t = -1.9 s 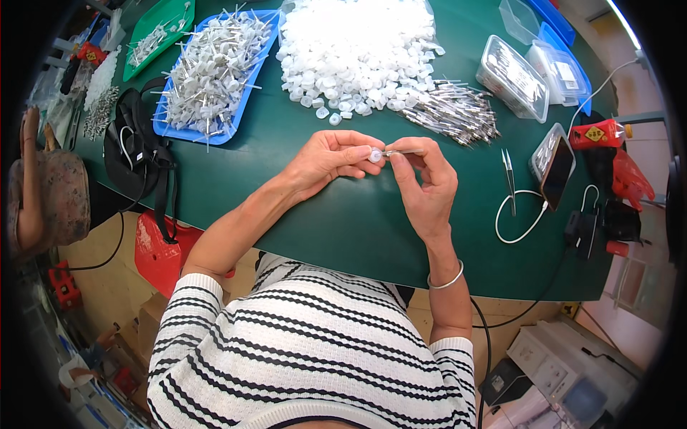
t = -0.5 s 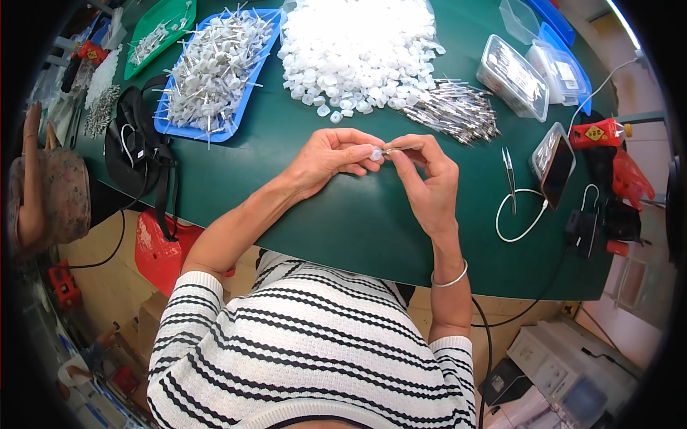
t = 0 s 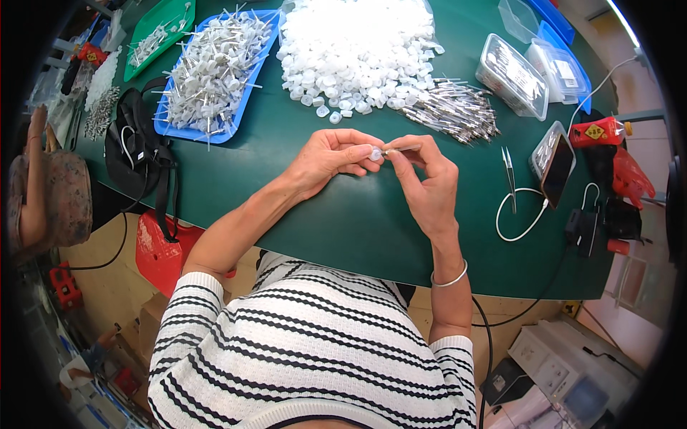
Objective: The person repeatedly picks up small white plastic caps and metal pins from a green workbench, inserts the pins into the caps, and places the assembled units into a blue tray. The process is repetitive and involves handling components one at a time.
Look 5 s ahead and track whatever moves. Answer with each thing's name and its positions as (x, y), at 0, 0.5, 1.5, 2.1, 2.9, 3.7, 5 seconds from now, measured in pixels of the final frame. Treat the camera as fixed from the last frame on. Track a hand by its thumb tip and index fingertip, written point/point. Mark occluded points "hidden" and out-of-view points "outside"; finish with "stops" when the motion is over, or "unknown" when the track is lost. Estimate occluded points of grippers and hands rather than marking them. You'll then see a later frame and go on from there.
white plastic cap: (375, 154) (373, 155) (376, 152) (373, 156) (376, 155) (373, 171) hidden
metal pin: (395, 151) (391, 152) (387, 155) (380, 159) (384, 160) (380, 168) hidden
left hand: (369, 146)/(378, 146) (368, 147)/(378, 146) (368, 157)/(376, 139) (366, 163)/(370, 151) (368, 164)/(371, 152) (367, 165)/(371, 157) (324, 111)/(327, 101)
right hand: (393, 153)/(397, 147) (390, 154)/(394, 147) (390, 159)/(395, 160) (384, 164)/(391, 165) (383, 162)/(383, 164) (379, 169)/(370, 173) (409, 136)/(409, 130)

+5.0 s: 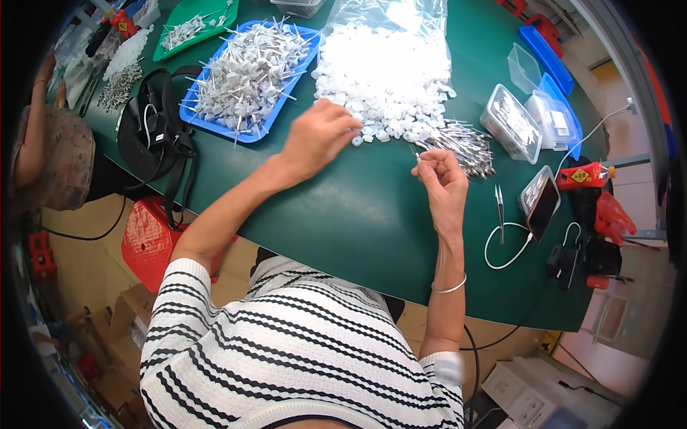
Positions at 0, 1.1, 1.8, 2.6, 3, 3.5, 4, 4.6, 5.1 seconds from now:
white plastic cap: hidden (391, 167) (387, 171) (388, 173) (387, 174) (386, 177) stops
metal pin: (416, 156) (419, 168) (423, 174) (418, 176) (414, 176) (411, 175) stops
left hand: (349, 132)/(354, 124) (383, 166)/(392, 161) (381, 158)/(391, 164) stops
right hand: (420, 166)/(420, 161) (415, 169)/(409, 162) (410, 172)/(416, 168) (403, 173)/(408, 173) (399, 174)/(407, 173) (398, 175)/(405, 173) stops

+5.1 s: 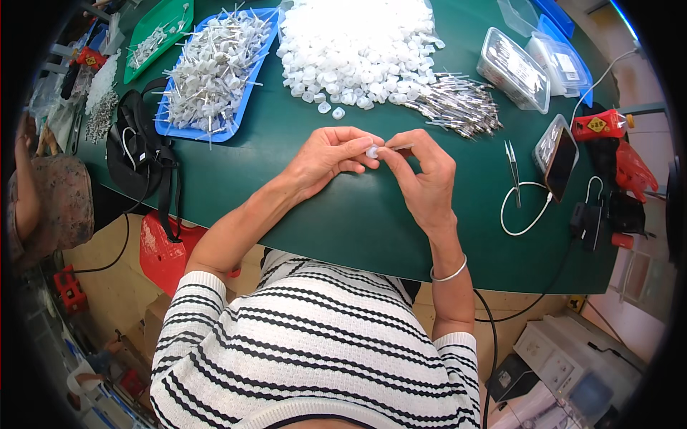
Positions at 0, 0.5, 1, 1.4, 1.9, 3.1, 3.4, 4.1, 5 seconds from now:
white plastic cap: (372, 152) (370, 149) (373, 139) (371, 144) (372, 145) (368, 190) hidden hidden hidden
metal pin: (397, 149) (394, 148) (384, 145) (380, 147) (381, 148) (368, 174) hidden hidden hidden
white plastic cap: (324, 107) (324, 107) (324, 107) (324, 107) (324, 107) (324, 107) (324, 107) (324, 107) (384, 147)
metal pin: hidden hidden hidden hidden hidden hidden hidden (432, 120) (416, 129)
left hand: (367, 138)/(378, 143) (366, 137)/(376, 139) (366, 140)/(374, 128) (365, 146)/(370, 136) (370, 157)/(370, 135) (369, 186)/(366, 182) (209, 62)/(207, 63) (309, 115)/(308, 107) (380, 138)/(383, 137)
right hand: (383, 150)/(393, 147) (376, 148)/(383, 146) (386, 151)/(388, 149) (383, 150)/(385, 152) (382, 150)/(375, 150) (378, 182)/(368, 192) (456, 129)/(458, 122) (434, 122)/(435, 112) (412, 133)/(411, 126)

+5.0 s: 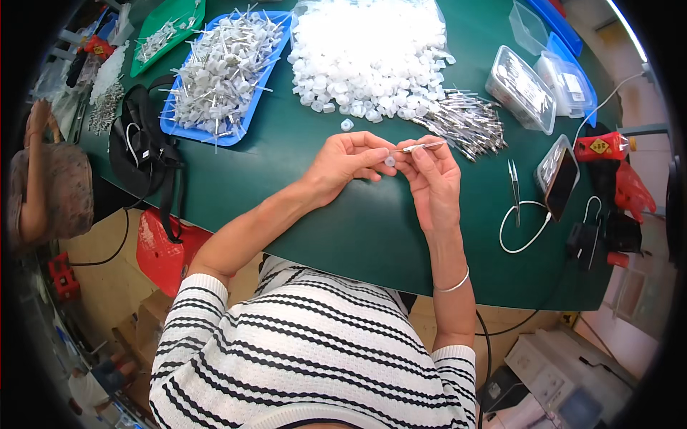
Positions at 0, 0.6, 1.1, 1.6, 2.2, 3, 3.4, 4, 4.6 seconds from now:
metal pin: (423, 146) (420, 153) (418, 155) (416, 156) stops
right hand: (419, 149)/(418, 142) (409, 157)/(417, 150) (405, 157)/(413, 152) (403, 157)/(411, 152) (401, 159)/(408, 152) stops

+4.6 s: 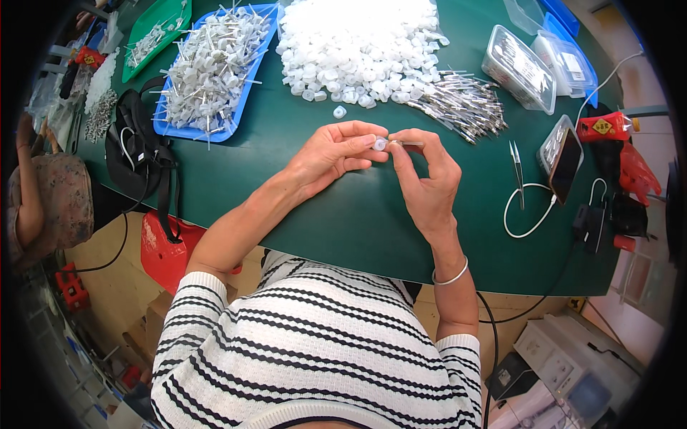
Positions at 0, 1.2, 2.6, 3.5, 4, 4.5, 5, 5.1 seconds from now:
metal pin: (408, 143) (405, 143) (388, 152) (386, 157) (386, 162) (389, 157) (397, 148) (396, 147)
left hand: (370, 136)/(382, 133) (370, 135)/(382, 134) (376, 156)/(373, 157) (371, 159)/(371, 157) (371, 164)/(372, 161) (373, 160)/(368, 161) (375, 153)/(377, 154) (377, 152)/(379, 155)
right hand: (395, 146)/(403, 139) (395, 147)/(402, 138) (394, 144)/(398, 146) (391, 148)/(395, 149) (392, 152)/(394, 151) (395, 148)/(396, 147) (407, 140)/(408, 138) (406, 139)/(407, 138)

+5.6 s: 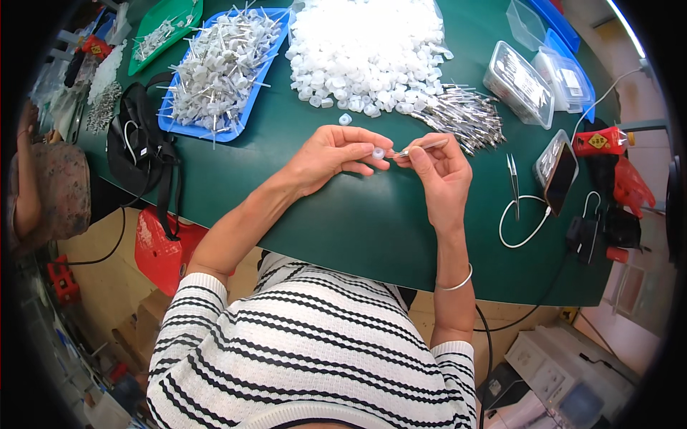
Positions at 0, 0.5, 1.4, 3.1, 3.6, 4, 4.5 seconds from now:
right hand: (414, 149)/(417, 145) (408, 152)/(413, 149) (408, 154)/(410, 151) (404, 154)/(408, 152) (397, 156)/(406, 154) stops

